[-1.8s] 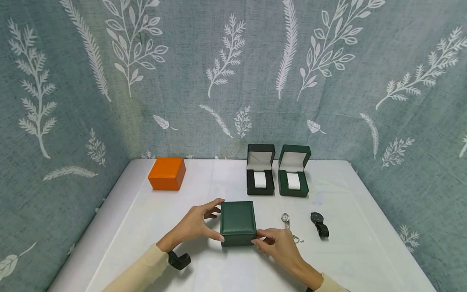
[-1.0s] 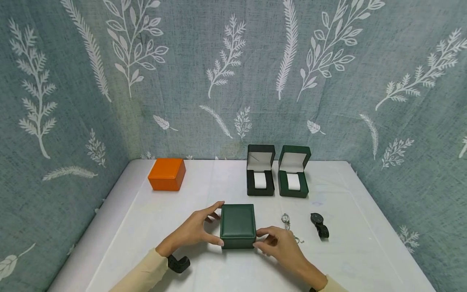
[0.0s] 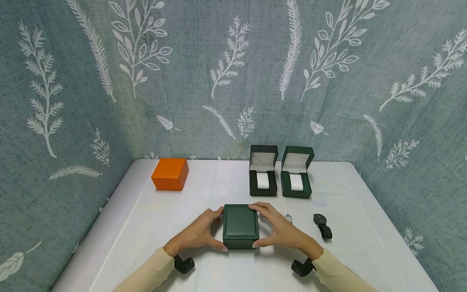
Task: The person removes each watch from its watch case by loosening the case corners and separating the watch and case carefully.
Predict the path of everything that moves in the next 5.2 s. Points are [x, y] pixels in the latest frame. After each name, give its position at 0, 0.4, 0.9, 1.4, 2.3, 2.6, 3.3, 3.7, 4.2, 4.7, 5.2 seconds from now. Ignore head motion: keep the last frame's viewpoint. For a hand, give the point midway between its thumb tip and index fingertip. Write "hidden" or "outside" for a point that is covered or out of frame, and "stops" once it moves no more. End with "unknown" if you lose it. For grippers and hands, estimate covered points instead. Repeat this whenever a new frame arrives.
green watch box: [241, 226] [240, 226] [240, 226] [239, 225] [240, 217] stops
right hand: [244, 224] [243, 223] [243, 218] [244, 211] [248, 195] [248, 194] [251, 212] [245, 223] stops

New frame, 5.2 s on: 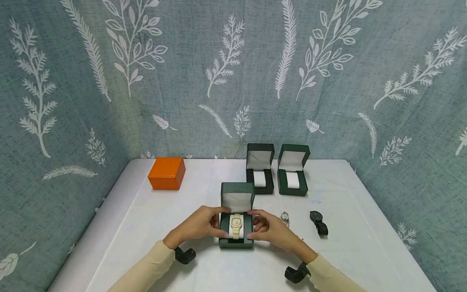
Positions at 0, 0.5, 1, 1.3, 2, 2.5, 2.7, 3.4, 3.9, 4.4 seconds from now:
right hand: [242, 222] [242, 223] [242, 223] [242, 222] [242, 223] [242, 224] [242, 224] [240, 224] [232, 224] [232, 221]

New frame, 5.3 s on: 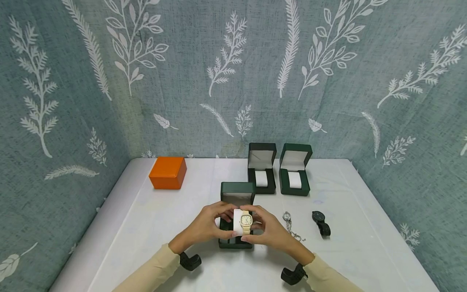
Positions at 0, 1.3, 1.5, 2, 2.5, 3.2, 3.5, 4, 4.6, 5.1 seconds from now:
gold wristwatch: [246, 221] [266, 220] [266, 221] [267, 219] [270, 221] [270, 221] [270, 222] [271, 222] [271, 221] [271, 217]
right hand: [236, 221] [256, 220] [256, 220] [257, 218] [260, 217] [261, 216] [260, 220] [262, 221] [260, 218] [245, 225]

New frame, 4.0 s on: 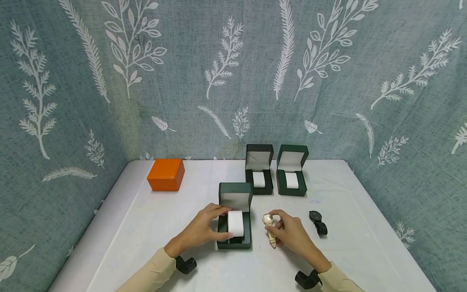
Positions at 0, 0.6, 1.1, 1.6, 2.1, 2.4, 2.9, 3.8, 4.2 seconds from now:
left hand: [227, 222] [226, 221] [227, 222] [227, 224] [227, 223] [227, 223] [226, 223] [213, 222] [214, 225]
right hand: [260, 221] [258, 218] [243, 225] [240, 228] stops

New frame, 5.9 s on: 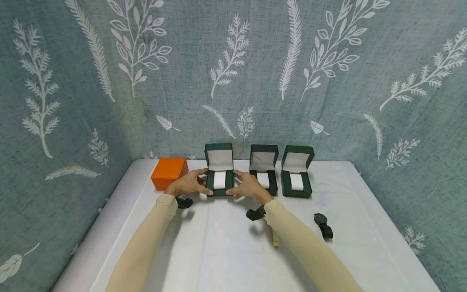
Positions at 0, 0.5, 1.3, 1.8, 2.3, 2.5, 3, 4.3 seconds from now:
left hand: [205, 179] [206, 178] [204, 185] [200, 201] [209, 220] [208, 218] [181, 191] [148, 171]
right hand: [224, 180] [225, 181] [226, 186] [232, 201] [238, 220] [237, 221] [226, 213] [181, 193]

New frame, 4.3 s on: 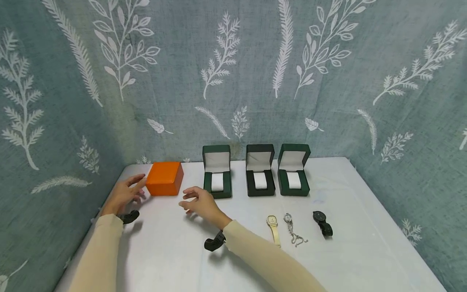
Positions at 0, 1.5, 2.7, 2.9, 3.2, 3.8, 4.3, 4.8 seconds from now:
orange watch box: [164, 178] [165, 183] [168, 191] [173, 194] [181, 204] [200, 219] [210, 225] [216, 230]
left hand: [141, 177] [149, 182] [153, 195] [158, 197] [166, 207] [184, 217] [195, 223] [198, 227]
right hand: [176, 198] [171, 191] [175, 193] [181, 195] [189, 206] [208, 221] [218, 228] [224, 236]

